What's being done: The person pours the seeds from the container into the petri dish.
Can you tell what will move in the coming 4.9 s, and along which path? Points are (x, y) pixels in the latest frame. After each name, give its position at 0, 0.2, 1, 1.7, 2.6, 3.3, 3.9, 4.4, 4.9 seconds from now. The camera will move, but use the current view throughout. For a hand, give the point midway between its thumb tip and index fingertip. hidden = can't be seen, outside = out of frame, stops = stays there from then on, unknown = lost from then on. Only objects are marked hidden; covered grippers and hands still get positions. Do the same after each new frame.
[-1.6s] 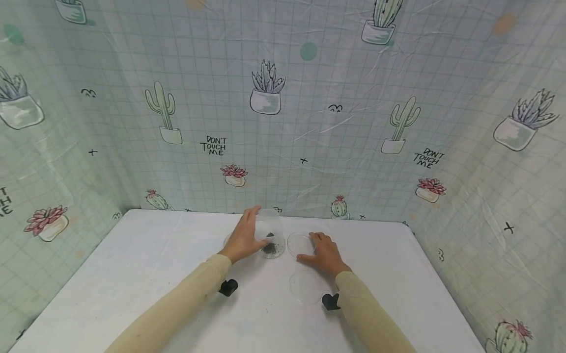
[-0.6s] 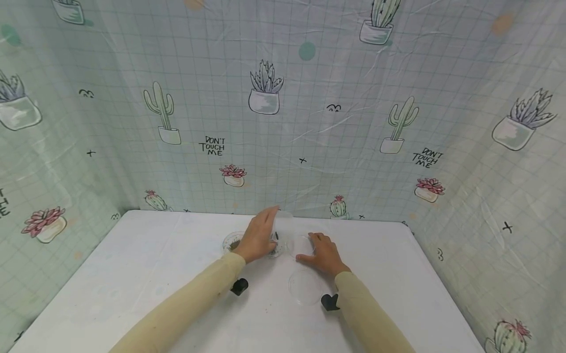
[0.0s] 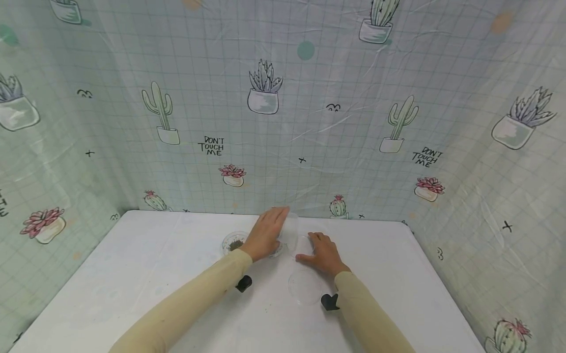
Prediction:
clear plastic container: (284, 233) (286, 233) (291, 235) (294, 235) (297, 237) (297, 236) (294, 234) (290, 233) (284, 232)
left hand: (282, 225) (285, 224) (292, 226) (298, 228) (303, 230) (303, 229) (299, 227) (295, 226) (287, 224)

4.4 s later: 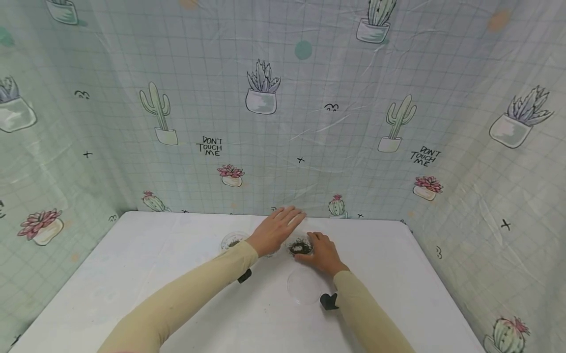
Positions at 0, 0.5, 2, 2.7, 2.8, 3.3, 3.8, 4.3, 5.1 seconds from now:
clear plastic container: (289, 232) (283, 231) (258, 227) (245, 226) (243, 225) (234, 226) (224, 227) (215, 229) (208, 235)
left hand: (294, 225) (286, 224) (254, 222) (239, 219) (238, 219) (228, 221) (219, 223) (210, 224) (202, 231)

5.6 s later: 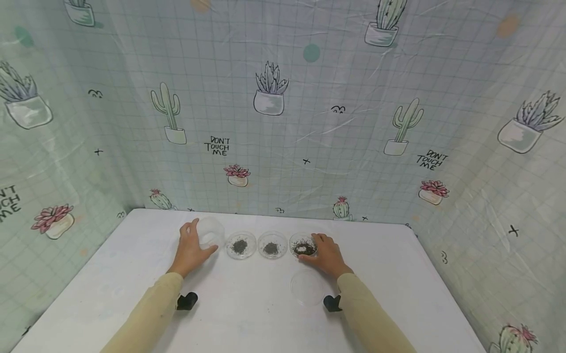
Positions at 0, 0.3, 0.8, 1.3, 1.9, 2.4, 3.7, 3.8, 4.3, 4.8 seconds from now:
left hand: (203, 232) (208, 227) (224, 225) (243, 234) (261, 243) (272, 252) (292, 288) (293, 290) (289, 292) (294, 289)

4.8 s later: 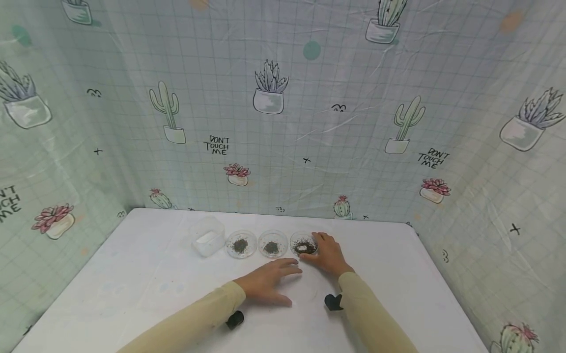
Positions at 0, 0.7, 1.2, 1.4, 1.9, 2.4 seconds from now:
clear petri dish lid: (307, 286) (299, 288) (293, 273) (293, 266) (299, 252) (304, 246)
left hand: (295, 288) (300, 288) (295, 273) (294, 266) (296, 253) (303, 249)

